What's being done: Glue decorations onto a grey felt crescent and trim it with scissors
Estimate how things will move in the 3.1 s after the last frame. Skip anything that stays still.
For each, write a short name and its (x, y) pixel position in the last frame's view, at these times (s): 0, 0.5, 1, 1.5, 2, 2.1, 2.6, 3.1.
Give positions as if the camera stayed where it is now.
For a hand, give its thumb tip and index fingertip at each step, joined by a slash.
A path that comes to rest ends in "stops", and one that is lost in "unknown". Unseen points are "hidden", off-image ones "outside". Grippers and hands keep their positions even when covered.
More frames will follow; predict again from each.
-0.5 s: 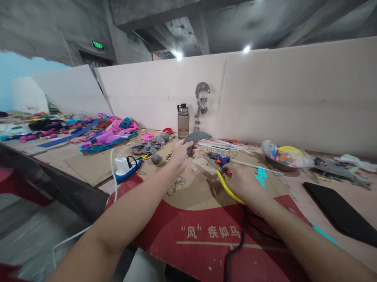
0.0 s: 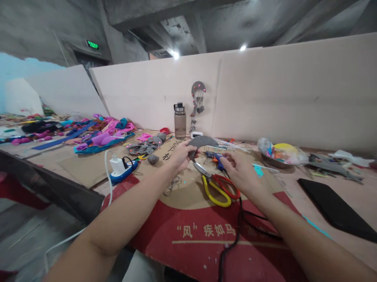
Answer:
grey felt crescent: (203, 141) (216, 150) (217, 151) (217, 151) (214, 154) (215, 154) (225, 151) (215, 152)
left hand: (198, 149)/(197, 145) (207, 151)/(208, 156) (208, 152)/(208, 156) (207, 148)/(209, 157) (213, 157)/(210, 159) (213, 158)/(209, 160) (210, 151)/(204, 155) (213, 151)/(214, 153)
right hand: (220, 159)/(218, 158) (223, 154)/(225, 158) (229, 153)/(225, 156) (225, 155)/(225, 156) (224, 157)/(221, 158) (223, 155)/(221, 157) (229, 153)/(228, 152) (224, 162)/(218, 159)

